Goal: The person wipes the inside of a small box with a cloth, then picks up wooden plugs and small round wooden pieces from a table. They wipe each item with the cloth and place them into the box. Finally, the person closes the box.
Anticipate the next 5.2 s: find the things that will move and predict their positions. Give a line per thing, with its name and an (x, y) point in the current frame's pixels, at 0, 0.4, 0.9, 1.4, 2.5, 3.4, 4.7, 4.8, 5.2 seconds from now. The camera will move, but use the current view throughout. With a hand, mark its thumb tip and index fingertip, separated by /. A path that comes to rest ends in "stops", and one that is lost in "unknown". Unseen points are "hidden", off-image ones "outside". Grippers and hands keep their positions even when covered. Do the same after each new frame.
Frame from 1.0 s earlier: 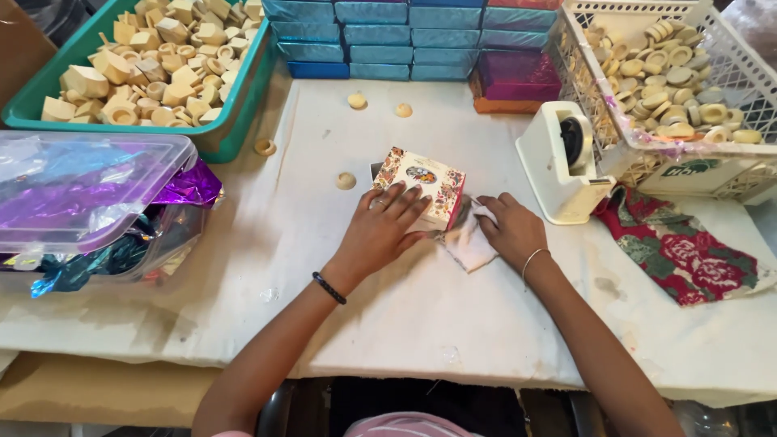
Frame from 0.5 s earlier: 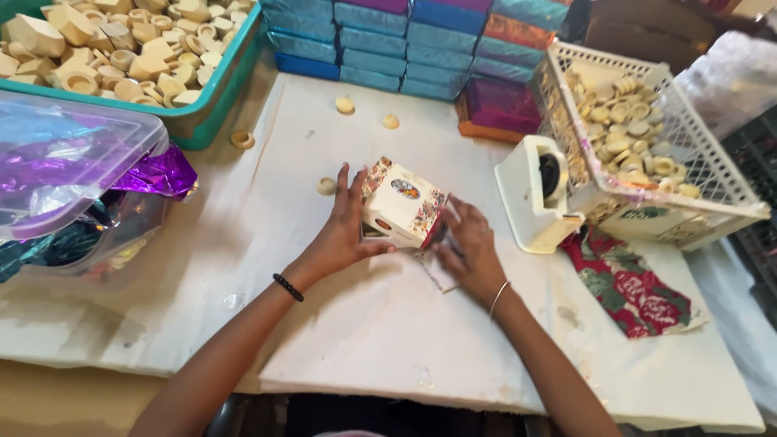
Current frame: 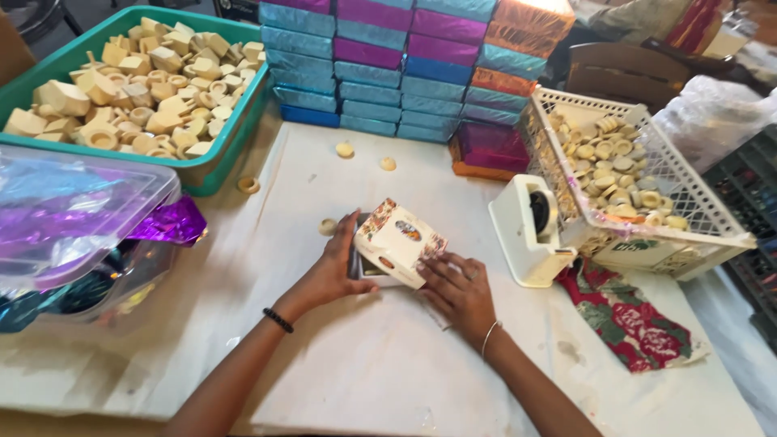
left hand: (379, 290)/(358, 210) (378, 292)/(362, 214) (380, 290)/(347, 211) (378, 289)/(362, 225) (381, 296)/(364, 237) (371, 290)/(354, 222) (375, 308)/(354, 230) (375, 307)/(352, 230) (374, 294)/(368, 237)
right hand: (423, 293)/(422, 267) (416, 303)/(416, 279) (413, 303)/(412, 279) (416, 300)/(411, 280) (437, 285)/(436, 261) (427, 303)/(418, 272) (418, 303)/(417, 258) (417, 300)/(415, 256) (420, 294)/(410, 267)

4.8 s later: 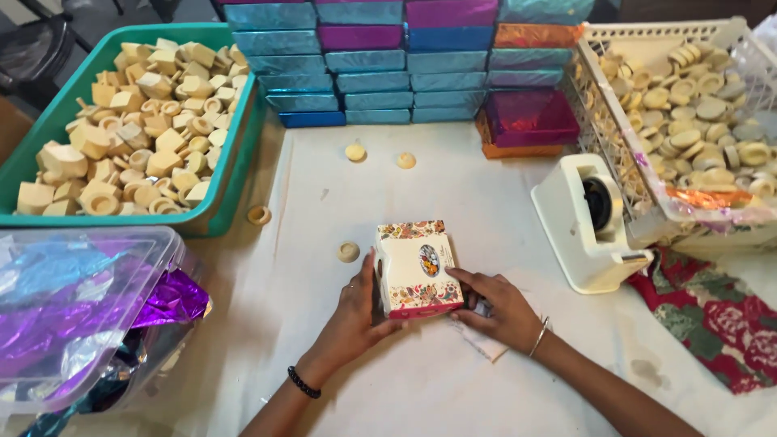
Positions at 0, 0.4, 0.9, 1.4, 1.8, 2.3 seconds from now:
left hand: (408, 334)/(371, 252) (405, 322)/(390, 259) (399, 316)/(375, 266) (393, 317)/(394, 280) (381, 312)/(385, 283) (388, 294)/(384, 262)
right hand: (455, 320)/(448, 269) (457, 316)/(442, 287) (457, 313)/(441, 285) (455, 319)/(442, 287) (454, 321)/(440, 296) (448, 327)/(436, 298)

